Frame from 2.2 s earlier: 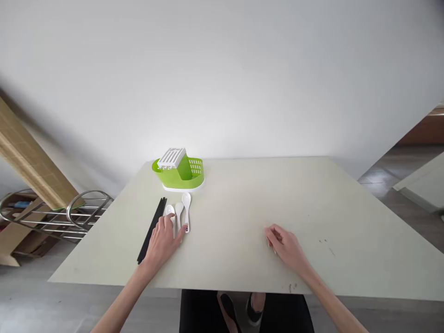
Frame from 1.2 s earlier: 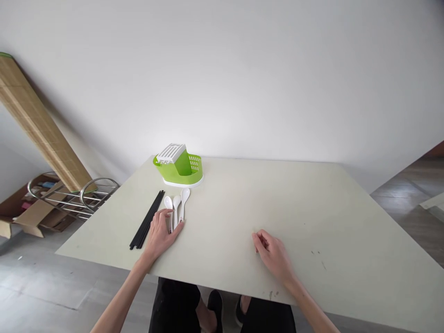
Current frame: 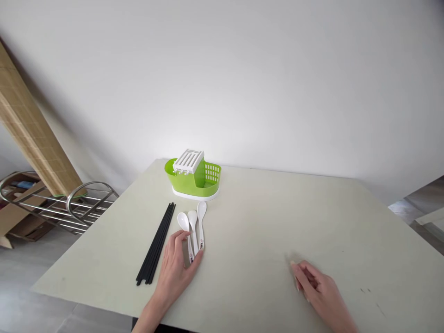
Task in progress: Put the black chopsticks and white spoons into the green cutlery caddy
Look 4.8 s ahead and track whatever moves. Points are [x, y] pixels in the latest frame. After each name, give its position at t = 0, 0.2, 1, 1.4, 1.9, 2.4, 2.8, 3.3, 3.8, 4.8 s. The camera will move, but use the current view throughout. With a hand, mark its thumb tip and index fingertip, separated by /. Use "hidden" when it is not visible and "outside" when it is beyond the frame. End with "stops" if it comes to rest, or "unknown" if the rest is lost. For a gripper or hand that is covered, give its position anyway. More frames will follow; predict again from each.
pair of black chopsticks: [154, 242] [154, 242] [154, 242] [160, 232] [152, 226] [240, 235] [257, 229] [263, 250] stops
pair of black chopsticks: [157, 242] [157, 242] [157, 242] [162, 232] [153, 227] [241, 236] [258, 229] [266, 250] stops
pair of black chopsticks: [160, 243] [160, 243] [160, 243] [163, 232] [159, 225] [246, 233] [263, 231] [268, 247] [267, 244] [269, 249]
left hand: [199, 249]/[192, 236] [199, 250]/[191, 235] [172, 244]/[158, 225] [158, 245]/[151, 242] [145, 249]/[147, 243] [226, 251]/[228, 252] [246, 249]/[248, 233] [259, 258]/[249, 241] [226, 275]/[220, 284] [172, 213]/[173, 218]
right hand: [293, 266]/[303, 289] [295, 267]/[306, 291] [299, 263]/[306, 286] [301, 263]/[307, 286] [303, 264]/[308, 284] [303, 261]/[308, 281] [305, 259]/[308, 281] [305, 259]/[308, 279] [263, 247]/[265, 226] [224, 242]/[223, 225]

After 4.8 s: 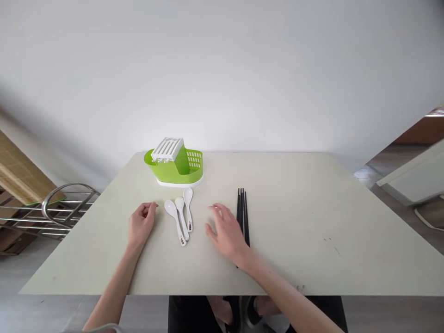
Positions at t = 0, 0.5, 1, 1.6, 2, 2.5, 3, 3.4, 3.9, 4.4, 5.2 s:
green cutlery caddy: [175, 166] [175, 166] [175, 166] [175, 166] [175, 166] [178, 165] [216, 160] [254, 162] [264, 163] stops
white spoon: [189, 207] [184, 200] [215, 196] [289, 208] [286, 209] [298, 220] stops
white spoon: [182, 216] [175, 205] [207, 200] [285, 208] [285, 212] [311, 222] stops
white spoon: [176, 219] [169, 209] [208, 208] [286, 216] [286, 221] [321, 240] stops
left hand: [156, 205]/[158, 209] [156, 206]/[157, 210] [156, 206]/[157, 210] [162, 204]/[161, 209] [160, 167]/[157, 161] [176, 160]/[173, 145] [225, 153]/[218, 141] [268, 161]/[264, 142] [237, 212]/[230, 210] [235, 218]/[230, 220] [235, 217]/[228, 218]
right hand: [208, 223]/[206, 209] [178, 228]/[177, 205] [225, 224]/[213, 200] [292, 230]/[280, 206] [285, 229]/[277, 208] [289, 228]/[286, 215] [321, 221]/[310, 220] [323, 221]/[311, 220] [322, 222]/[312, 221] stops

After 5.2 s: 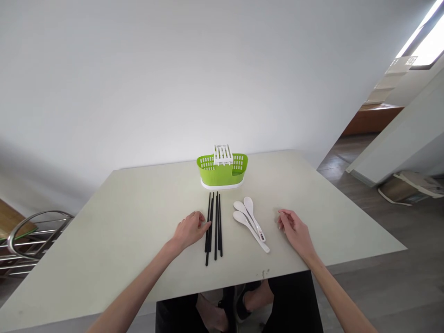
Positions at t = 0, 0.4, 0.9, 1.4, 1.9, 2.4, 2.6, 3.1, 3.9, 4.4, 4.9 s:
pair of black chopsticks: [209, 228] [198, 222] [168, 192] [171, 201] [190, 215] [197, 212] [179, 179] [192, 144] [210, 154] stops
left hand: [208, 222]/[203, 225] [197, 221]/[196, 222] [174, 201]/[171, 201] [180, 211]/[176, 209] [202, 223]/[196, 226] [207, 217]/[207, 218] [191, 180]/[189, 184] [200, 146]/[196, 150] [215, 158]/[210, 160] stops
right hand: [281, 214]/[278, 215] [282, 214]/[278, 215] [282, 215]/[279, 215] [281, 215]/[278, 216] [247, 235]/[241, 227] [227, 241]/[219, 244] [240, 201]/[237, 188] [242, 190]/[235, 178] [263, 200]/[259, 184] [283, 207]/[282, 197] [284, 208]/[282, 199]

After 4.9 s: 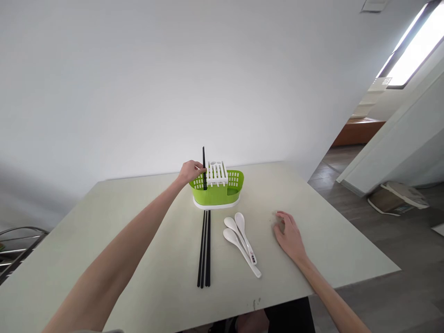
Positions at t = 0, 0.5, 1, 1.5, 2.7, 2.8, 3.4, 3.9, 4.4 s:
pair of black chopsticks: [202, 248] [202, 248] [203, 248] [181, 227] [201, 168] [200, 168] [204, 168] stops
pair of black chopsticks: [208, 248] [208, 248] [208, 248] [208, 248] [208, 248] [208, 248] [208, 248] [211, 247] [190, 221]
left hand: [206, 170]/[204, 171] [186, 178]/[184, 180] [203, 233]/[200, 235] [175, 239]/[176, 242] [205, 170]/[200, 170] [204, 169]/[200, 169] [191, 164]/[188, 164] [210, 234]/[204, 233] [182, 228]/[183, 233]

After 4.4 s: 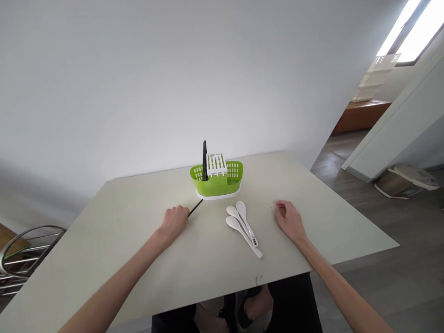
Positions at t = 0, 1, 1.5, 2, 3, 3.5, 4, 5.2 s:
pair of black chopsticks: [192, 211] [195, 162] stops
white spoon: [246, 222] [246, 222] [246, 222] [246, 222] [244, 216] [237, 221] [220, 243] [192, 171]
left hand: [186, 218]/[187, 222] [197, 163]/[195, 163] [176, 174]/[177, 176] [157, 226]/[159, 228] [161, 230]/[165, 233] [175, 232]/[176, 233] [197, 234]/[208, 231] [178, 170]/[194, 166]
right hand: [278, 210]/[276, 204] [277, 208]/[275, 204] [277, 207]/[273, 204] [251, 225]/[256, 221] [249, 223]/[253, 230] [247, 231]/[250, 241] [232, 255]/[234, 256] [275, 221]/[272, 217]

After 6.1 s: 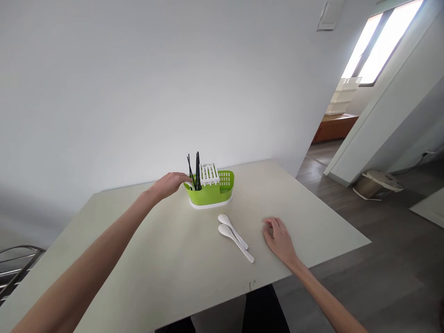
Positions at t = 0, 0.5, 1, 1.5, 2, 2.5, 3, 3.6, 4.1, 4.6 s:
white spoon: [232, 229] [232, 229] [232, 229] [232, 224] [208, 263] [169, 191] [187, 185] [187, 187] [183, 187] [183, 187]
white spoon: [235, 240] [235, 240] [235, 240] [235, 240] [235, 240] [235, 240] [235, 240] [235, 240] [235, 240] [216, 252]
left hand: [177, 182]/[193, 184] [177, 186]/[187, 182] [174, 238]/[178, 238] [173, 245]/[177, 245] [204, 263]/[217, 253] [167, 194]/[162, 195] [190, 185]/[185, 183] [193, 186]/[186, 182] [164, 197]/[165, 202] [194, 242]/[193, 233]
right hand: [267, 228]/[264, 224] [267, 229]/[264, 225] [249, 233]/[248, 231] [238, 229]/[240, 235] [217, 264]/[222, 276] [265, 222]/[263, 223] [263, 226]/[261, 227] [263, 227]/[261, 227] [260, 230]/[259, 230] [225, 253]/[227, 259]

